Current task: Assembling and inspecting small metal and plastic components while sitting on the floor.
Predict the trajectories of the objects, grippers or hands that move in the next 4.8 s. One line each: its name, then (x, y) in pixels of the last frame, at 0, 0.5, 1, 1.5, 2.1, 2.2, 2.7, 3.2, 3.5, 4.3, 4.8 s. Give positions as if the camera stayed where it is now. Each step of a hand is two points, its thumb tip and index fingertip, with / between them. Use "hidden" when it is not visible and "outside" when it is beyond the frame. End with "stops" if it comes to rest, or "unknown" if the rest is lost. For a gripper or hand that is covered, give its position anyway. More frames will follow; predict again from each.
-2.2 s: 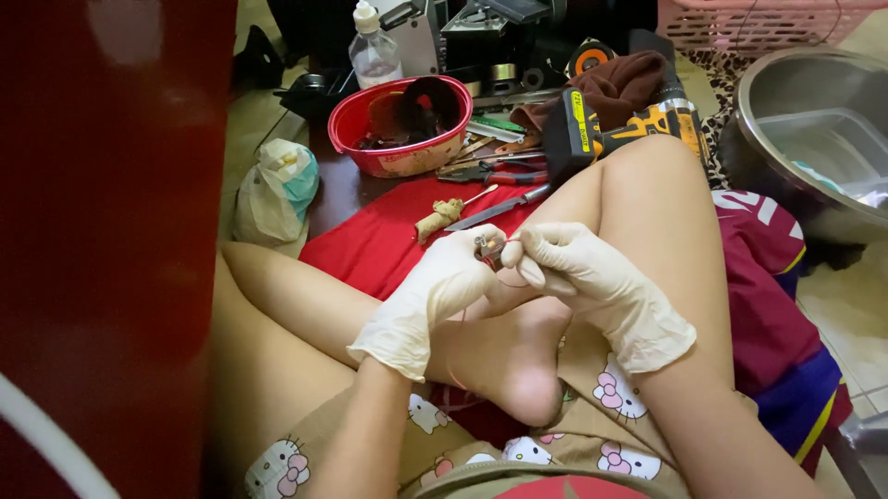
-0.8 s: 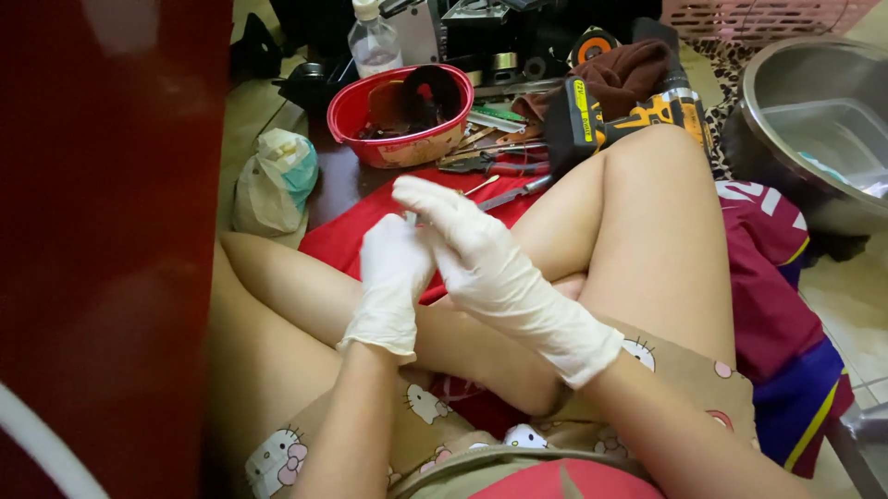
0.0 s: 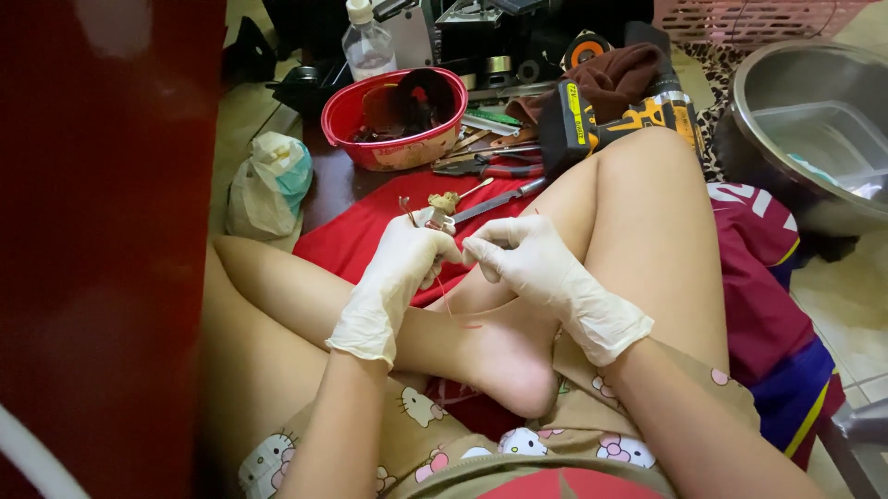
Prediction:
twin copper coil assembly: (431, 220) (437, 223) (408, 210) (415, 212) (417, 208) (418, 205) (434, 201) (438, 216) (445, 213) (483, 224) (490, 229)
left hand: (456, 254)/(447, 244) (470, 261)/(466, 238) (444, 237)/(435, 222) (453, 230)/(445, 222) (458, 195)/(445, 215) (454, 189)/(444, 211) (484, 202)/(464, 202) (454, 232)/(459, 223) (467, 205)/(467, 228) (516, 242)/(482, 252) (517, 233)/(488, 237)
right hand: (471, 246)/(469, 265) (468, 247)/(463, 244) (492, 249)/(490, 247) (486, 244)/(483, 250) (466, 255)/(469, 262) (457, 260)/(473, 271) (476, 239)/(485, 266) (463, 187)/(463, 190) (441, 205)/(450, 207) (473, 195)/(480, 200) (504, 153)/(506, 191)

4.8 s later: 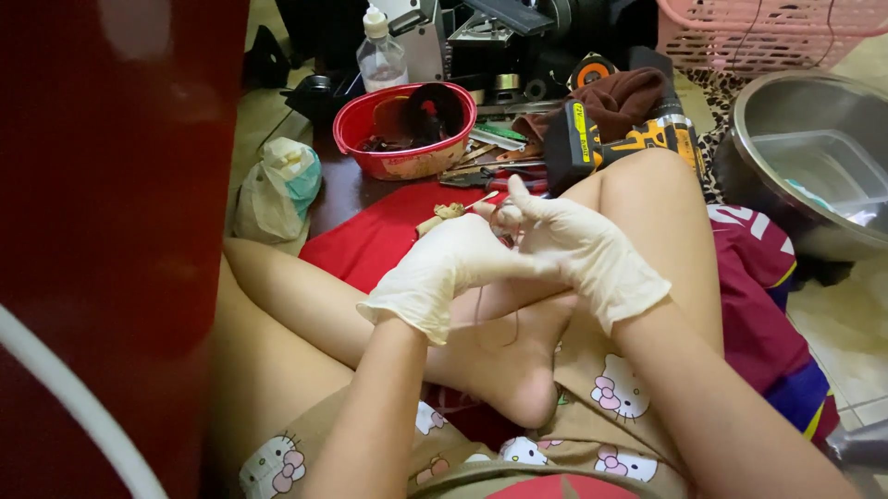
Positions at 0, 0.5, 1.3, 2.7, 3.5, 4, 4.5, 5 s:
twin copper coil assembly: (499, 239) (505, 244) (491, 237) (416, 207) (432, 214) (439, 205) (453, 227) (461, 215)
brown block with red wires: hidden hidden hidden hidden hidden hidden (474, 233) (475, 212)
left hand: (526, 244)/(497, 247) (521, 261)/(497, 259) (507, 269)/(487, 259) (481, 244)/(468, 228) (488, 240)/(473, 216) (491, 241)/(469, 212) (485, 269)/(474, 189) (480, 225)/(484, 211)
right hand: (516, 166)/(516, 203) (525, 158)/(534, 208) (560, 168)/(581, 222) (535, 209)/(525, 191) (455, 216)/(457, 211) (486, 227)/(487, 224) (491, 219)/(490, 226) (496, 232)/(497, 235)

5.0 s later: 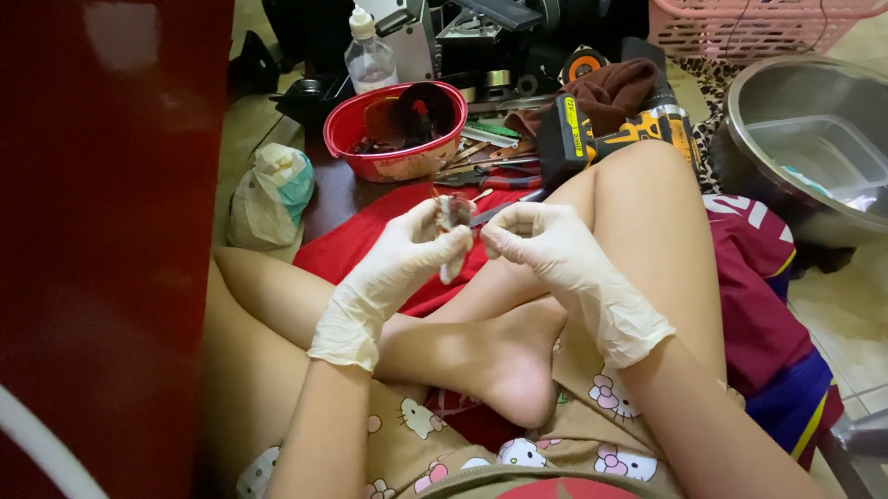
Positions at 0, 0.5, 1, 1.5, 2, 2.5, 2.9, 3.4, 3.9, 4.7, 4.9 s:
twin copper coil assembly: (448, 215) (455, 211) (455, 207) (463, 214) (462, 230) (454, 242) (456, 229) (445, 241) (369, 228) (393, 226) (392, 222)
brown block with red wires: (462, 212) (472, 209) (468, 203) (480, 211) (479, 227) (472, 241) (474, 229) (474, 238) (577, 175) (480, 200) (480, 209)
left hand: (468, 225)/(472, 210) (481, 225)/(478, 203) (482, 223)/(481, 201) (493, 235)/(487, 207) (488, 254)/(486, 218) (476, 266)/(474, 238) (468, 247)/(463, 243) (452, 251)/(448, 258) (368, 234)/(396, 224) (413, 247)/(394, 235) (420, 222)/(400, 169)
right hand: (485, 231)/(487, 234) (480, 218)/(481, 223) (491, 226)/(487, 231) (498, 222)/(490, 227) (481, 228)/(478, 234) (471, 207)/(469, 210) (493, 185)/(486, 184) (474, 208)/(509, 239) (675, 107)/(647, 137) (553, 137)/(536, 147) (551, 151)/(532, 161)

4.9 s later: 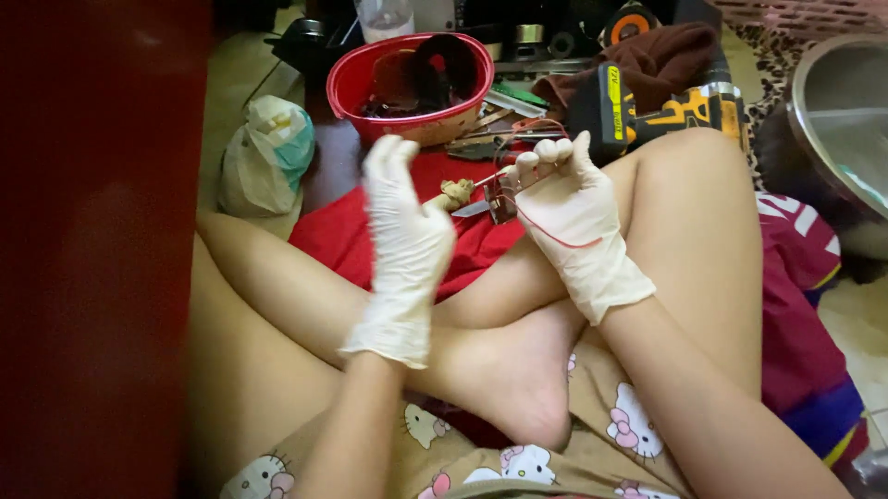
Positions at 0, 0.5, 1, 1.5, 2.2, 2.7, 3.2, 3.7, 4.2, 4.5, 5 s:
brown block with red wires: (501, 197) (473, 194) (459, 196) (457, 189) (562, 110) (606, 102) (582, 108) (579, 102) (580, 99) (576, 96) (521, 154)
small slotted metal bracket: hidden (510, 179) (510, 179) (510, 179) (510, 179) (510, 179) (510, 179) (535, 179) (514, 141) (499, 115) (470, 64)
left hand: (431, 208)/(411, 145) (447, 174)/(465, 190) (438, 183)/(458, 194) (434, 173)/(453, 185) (411, 73)/(410, 86) (423, 80)/(417, 65) (524, 185)/(509, 173) (524, 192)/(512, 185) (533, 192)/(524, 187) (530, 185)/(523, 182) (461, 101)/(453, 102)
right hand: (593, 135)/(569, 146) (541, 142)/(527, 147) (589, 90)/(521, 148) (467, 178)/(469, 176) (584, 100)/(568, 117) (627, 100)/(608, 112) (609, 104)/(595, 118) (609, 98)/(593, 113) (606, 97)/(591, 114) (604, 94)/(591, 112) (525, 145)/(526, 152)

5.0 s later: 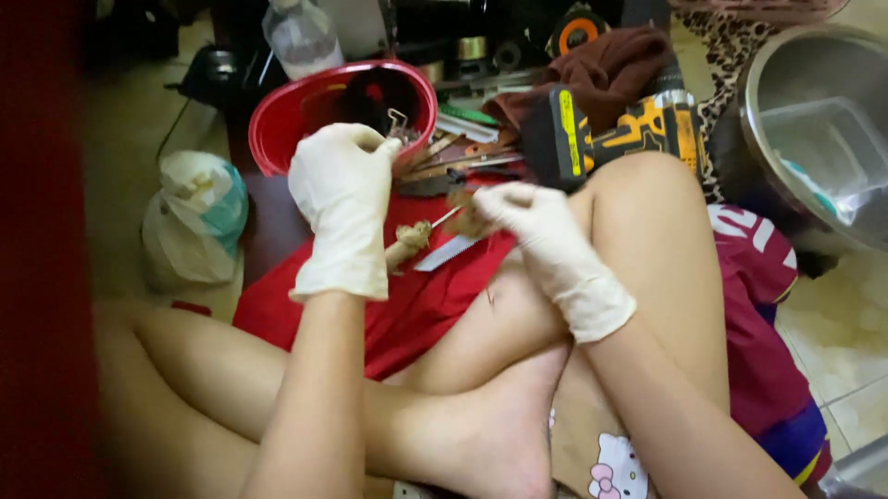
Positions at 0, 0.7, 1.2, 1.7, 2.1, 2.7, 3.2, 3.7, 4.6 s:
brown block with red wires: (472, 215) (399, 272) (404, 280) stops
small slotted metal bracket: (400, 126) (352, 141) stops
black speaker cone with tan base: (365, 109) (363, 113) (338, 51) outside hidden hidden hidden hidden hidden
flat olive-tan plate: hidden hidden hidden hidden hidden hidden (337, 139) (331, 120) (433, 102)
dark gray flat strip: hidden hidden hidden hidden hidden hidden hidden (375, 134) (455, 121)
left hand: (397, 148)/(389, 148) (354, 122)/(322, 108) (325, 78)/(302, 81) (350, 112)/(347, 141) (272, 148)/(271, 150) (323, 167)/(327, 149) (314, 146)/(319, 142) (302, 124)/(305, 121) (345, 158)/(353, 130)
right hand: (476, 194)/(478, 198) (401, 264)/(408, 246) (412, 157)/(448, 136) (571, 4)/outside outside (388, 139)/(369, 123) (381, 142)/(376, 137) (354, 101)/(357, 76) (430, 90)/(436, 91)

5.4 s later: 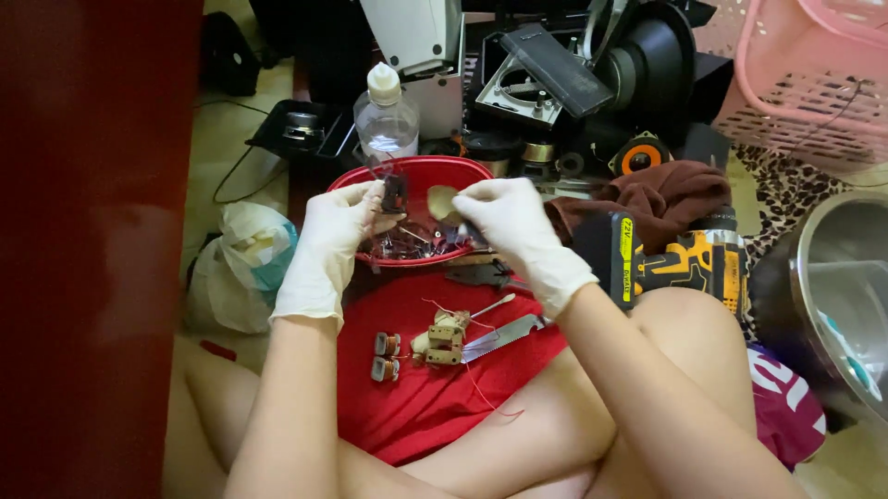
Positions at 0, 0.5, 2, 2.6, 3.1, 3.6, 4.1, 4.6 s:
flat olive-tan plate: (443, 202) (430, 242) (430, 242) hidden hidden hidden hidden hidden
dark gray flat strip: (469, 229) (454, 211) (591, 261) (624, 276) hidden hidden hidden hidden
small black plastic component: (393, 194) (403, 191) (570, 240) (613, 284) hidden hidden hidden hidden
loose thin red wire: (372, 164) (359, 213) (401, 199) hidden hidden (475, 315) (479, 324) (538, 313)
left hand: (378, 188)/(383, 189) (388, 175)/(396, 190) (392, 192)/(396, 187) (470, 190)/(465, 157) (445, 212)/(442, 189) (366, 301)/(364, 295) (328, 337)/(331, 316) (414, 325)/(390, 321)
right hand: (457, 206)/(457, 200) (434, 175)/(433, 167) (567, 215)/(564, 203) (639, 268)/(635, 252) (873, 142)/(842, 134) (597, 338)/(595, 327) (486, 365)/(484, 379) (532, 345)/(519, 379)

